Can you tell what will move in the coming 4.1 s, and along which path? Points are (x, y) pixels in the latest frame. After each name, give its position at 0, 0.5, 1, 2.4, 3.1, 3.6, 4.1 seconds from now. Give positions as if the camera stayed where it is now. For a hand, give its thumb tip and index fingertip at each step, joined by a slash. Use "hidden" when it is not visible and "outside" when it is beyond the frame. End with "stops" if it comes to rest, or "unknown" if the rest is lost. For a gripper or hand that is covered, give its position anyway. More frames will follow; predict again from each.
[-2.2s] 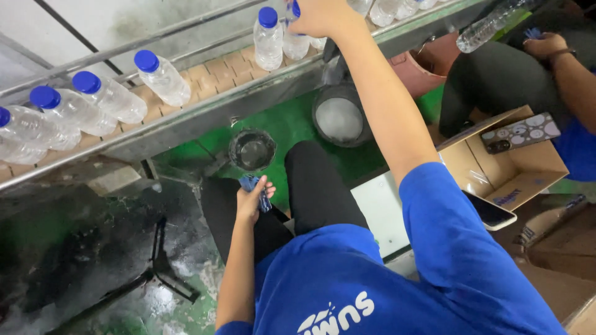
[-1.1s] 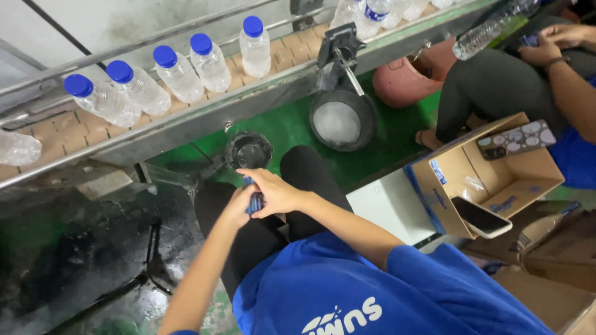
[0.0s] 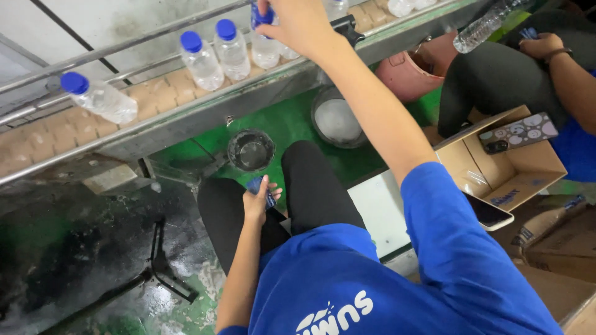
blue sleeve label: (259, 17) (302, 23) hidden hidden hidden hidden hidden
blue sleeve label: hidden hidden hidden (254, 175) (253, 136) (273, 81) (293, 27)
left hand: (267, 176)/(272, 183) (267, 175)/(269, 181) (270, 182)/(244, 176) (263, 177)/(256, 177) (264, 176)/(265, 181) stops
right hand: (258, 26)/(269, 16) (297, 40)/(301, 15) (254, 168)/(252, 163) (257, 186)/(256, 175) (254, 142)/(259, 135) unknown

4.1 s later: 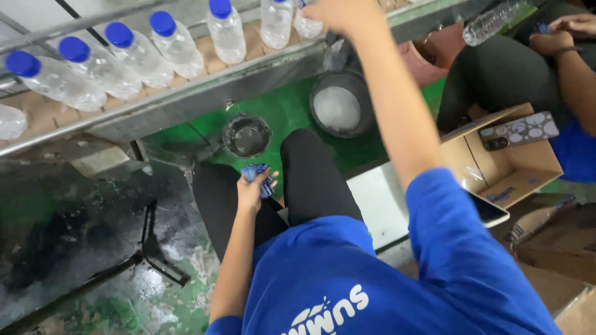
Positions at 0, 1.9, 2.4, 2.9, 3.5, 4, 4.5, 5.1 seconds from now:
bundle of blue sleeve labels: (258, 178) (256, 178) (256, 178) (257, 176) (259, 154) (256, 160) (251, 170) (251, 173)
blue sleeve label: (305, 6) outside outside hidden hidden hidden hidden hidden
blue sleeve label: hidden hidden hidden hidden hidden (233, 92) outside outside
left hand: (270, 170)/(264, 167) (264, 164)/(267, 167) (264, 164)/(267, 167) (264, 169)/(265, 165) (273, 141)/(269, 140) (266, 144)/(267, 148) (259, 158)/(261, 161) (258, 164)/(256, 160)

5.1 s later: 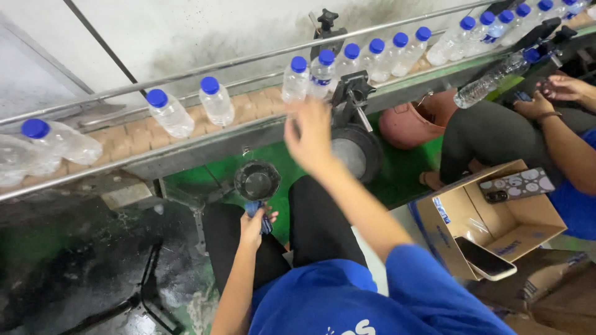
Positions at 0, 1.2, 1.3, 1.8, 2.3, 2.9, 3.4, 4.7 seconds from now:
blue sleeve label: hidden (274, 187) (266, 171) (198, 95) (246, 91) (286, 82) (486, 27) (486, 27)
left hand: (266, 206)/(265, 203) (270, 199)/(272, 209) (272, 199)/(272, 211) (282, 210)/(274, 218) (283, 211)/(275, 220) (283, 212)/(274, 216) (271, 211)/(270, 208) (274, 204)/(274, 211)
right hand: (289, 125)/(282, 112) (272, 181)/(273, 180) (267, 165)/(269, 165) (208, 90)/(208, 77) (259, 106)/(249, 80) (296, 102)/(286, 60) (270, 199)/(265, 191) (276, 188)/(280, 186)

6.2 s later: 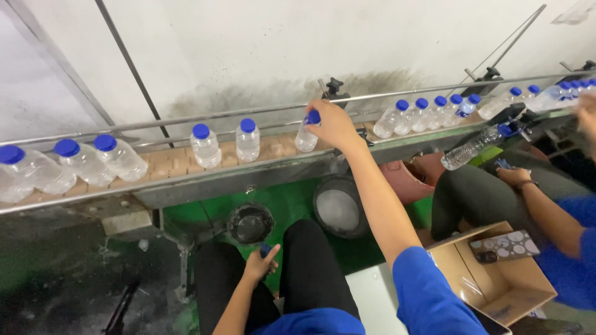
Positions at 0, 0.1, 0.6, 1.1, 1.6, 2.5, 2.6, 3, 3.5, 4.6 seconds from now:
bundle of blue sleeve labels: (266, 252) (267, 248) (265, 248) (258, 249) (254, 251) (259, 249) (258, 250) (258, 249) (258, 249) (253, 249)
blue sleeve label: (309, 119) (315, 116) (424, 117) stops
blue sleeve label: hidden hidden hidden hidden hidden (263, 126) (248, 119) (269, 131) (301, 131) (443, 109)
left hand: (280, 243)/(275, 256) (280, 243)/(275, 256) (278, 247)/(272, 250) (265, 241)/(266, 245) (263, 242)/(264, 242) (271, 238)/(273, 247) (270, 238)/(272, 246) (270, 238)/(272, 247) (272, 243)/(271, 247) (261, 233)/(264, 241)
right hand: (304, 122)/(308, 109) (312, 128)/(314, 111) (307, 160)/(311, 148) (263, 233)/(262, 233) (265, 230)/(262, 233) (262, 135)/(262, 130) (255, 125)/(256, 121) (276, 136)/(274, 119) (304, 136)/(302, 115) (268, 236)/(267, 236)

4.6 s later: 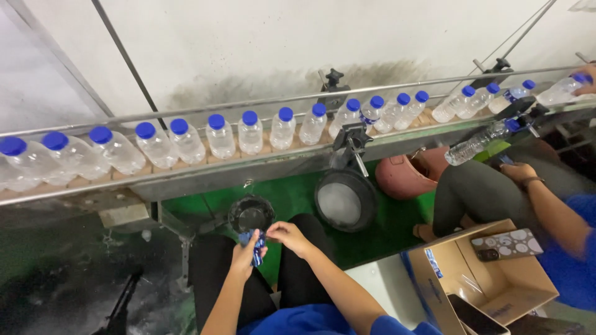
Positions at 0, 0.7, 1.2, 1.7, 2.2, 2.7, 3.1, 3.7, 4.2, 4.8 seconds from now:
bundle of blue sleeve labels: (252, 246) (256, 247) (258, 248) (263, 246) (264, 247) (264, 251) (260, 250) (251, 247) (253, 246) (256, 246)
blue sleeve label: hidden (267, 236) (274, 228) (274, 128) (273, 117) (304, 130) (492, 106) stops
blue sleeve label: hidden hidden hidden hidden hidden hidden hidden (266, 229) (261, 237) (357, 100)
left hand: (260, 230)/(263, 238) (267, 235)/(270, 243) (271, 237)/(272, 249) (277, 240)/(274, 258) (279, 242)/(276, 254) (276, 247)/(276, 248) (271, 246)/(271, 246) (262, 236)/(265, 238) (264, 236)/(266, 239) (270, 235)/(270, 241)
right hand: (267, 233)/(266, 233) (272, 227)/(271, 226) (279, 218)/(275, 217) (273, 133)/(272, 130) (283, 126)/(282, 111) (303, 131)/(305, 111) (267, 230)/(262, 228) (268, 227)/(269, 228) (271, 231)/(271, 231) (356, 105)/(361, 106)

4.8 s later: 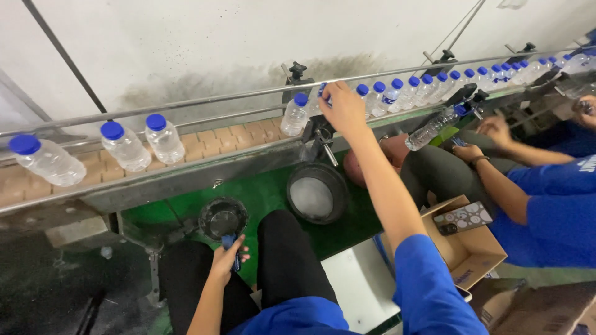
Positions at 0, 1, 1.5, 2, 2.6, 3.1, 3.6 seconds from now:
blue sleeve label: (323, 90) (395, 100) (395, 100) (395, 100) (395, 100) (395, 100) hidden
blue sleeve label: hidden hidden (243, 233) (241, 112) (266, 116) (289, 119) (324, 111)
right hand: (321, 98)/(326, 99) (293, 155)/(287, 148) (247, 230)/(247, 228) (238, 129)/(243, 122) (267, 123)/(263, 111) (291, 125)/(281, 110) (244, 224)/(243, 225)

